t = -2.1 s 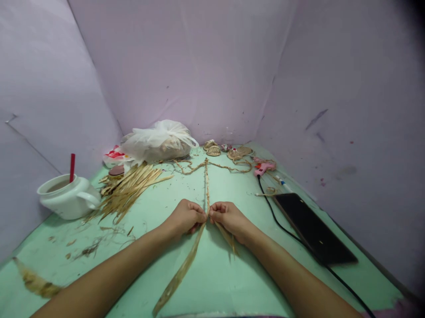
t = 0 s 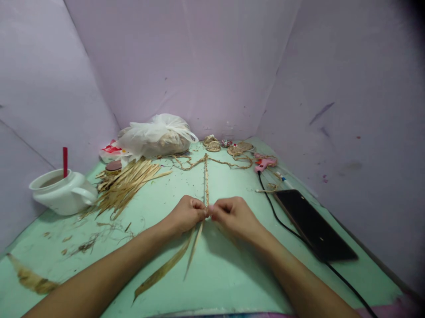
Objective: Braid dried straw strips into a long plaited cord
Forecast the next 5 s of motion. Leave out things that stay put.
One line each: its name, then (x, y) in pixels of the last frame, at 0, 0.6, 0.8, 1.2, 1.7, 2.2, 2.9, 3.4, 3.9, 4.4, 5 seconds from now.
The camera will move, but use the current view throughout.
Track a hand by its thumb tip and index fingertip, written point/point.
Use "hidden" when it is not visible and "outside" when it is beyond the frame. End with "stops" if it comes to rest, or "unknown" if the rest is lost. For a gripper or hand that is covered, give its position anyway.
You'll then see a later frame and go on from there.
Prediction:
dried straw strip: (169, 264) (173, 265) (170, 266) (169, 249) (220, 266) (225, 267) (238, 266) (240, 264) (259, 277) (246, 265) (262, 268)
right hand: (210, 210)/(213, 220) (209, 213)/(211, 216) (209, 213)/(210, 215) (208, 213)/(209, 216) (209, 215)/(209, 215) (210, 213)/(211, 213) (211, 212)/(211, 215) (215, 212)/(215, 218) (214, 225)/(215, 234) (216, 207)/(216, 211) (209, 215)/(213, 220)

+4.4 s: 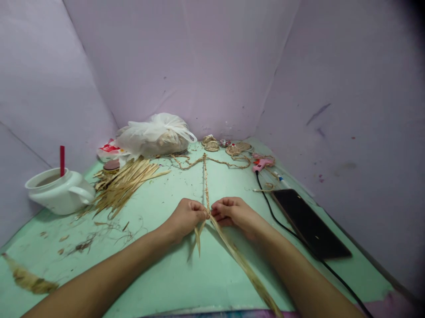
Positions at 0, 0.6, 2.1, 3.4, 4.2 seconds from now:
dried straw strip: (243, 263) (258, 266) (259, 273) hidden (209, 275)
right hand: (214, 206)/(214, 210) (206, 214)/(211, 219) (212, 217)/(209, 220) (211, 236)/(210, 242) (211, 217)/(214, 219)

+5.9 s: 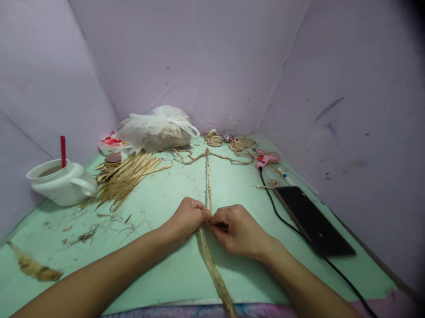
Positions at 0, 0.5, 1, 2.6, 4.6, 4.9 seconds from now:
braided straw cord: (209, 179) (210, 179) (209, 179) (205, 184) (239, 154) (241, 155)
dried straw strip: (212, 267) (208, 270) (197, 279) hidden hidden hidden
left hand: (209, 219)/(209, 220) (211, 217)/(210, 220) (208, 219)/(205, 228) (209, 149)/(205, 148) (197, 150)/(204, 150) (198, 151)/(203, 152)
right hand: (216, 230)/(213, 238) (211, 212)/(214, 214) (212, 214)/(214, 216) unknown

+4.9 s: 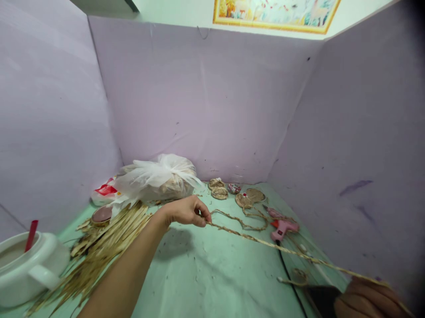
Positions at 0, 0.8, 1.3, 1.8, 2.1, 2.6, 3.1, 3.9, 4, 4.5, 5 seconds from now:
braided straw cord: (259, 241) (248, 206) (243, 209) (234, 218) (231, 229) (233, 218) (235, 219) (239, 215) (239, 215) (249, 222) (244, 220)
left hand: (204, 226)/(210, 225) (215, 219)/(216, 222) (230, 228)/(228, 235) (234, 224)/(227, 233) (229, 228)/(222, 235) (231, 213)/(233, 213) (230, 222)/(234, 215) (241, 221)/(235, 220) (239, 222)/(237, 223) (239, 241)/(255, 243) (240, 223)/(238, 221)

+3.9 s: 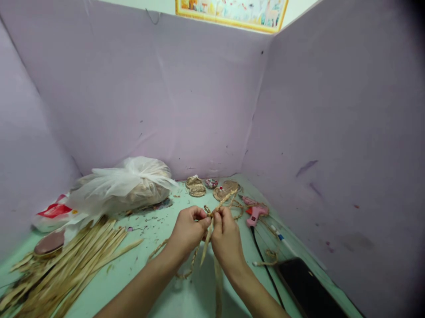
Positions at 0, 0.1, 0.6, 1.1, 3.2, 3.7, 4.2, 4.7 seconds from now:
braided straw cord: (211, 213) (211, 213) (221, 218) (215, 217) (217, 211) (214, 214) (217, 213) (189, 213)
left hand: (212, 219)/(207, 219) (211, 220)/(209, 221) (210, 241)/(226, 239) (211, 221)/(210, 220) (199, 210)/(205, 211) (201, 223)/(206, 229) (189, 218)/(195, 223) (167, 212)/(174, 195)
right hand: (217, 214)/(213, 218) (217, 215)/(214, 218) (227, 209)/(223, 211) (222, 212)/(219, 215) unknown

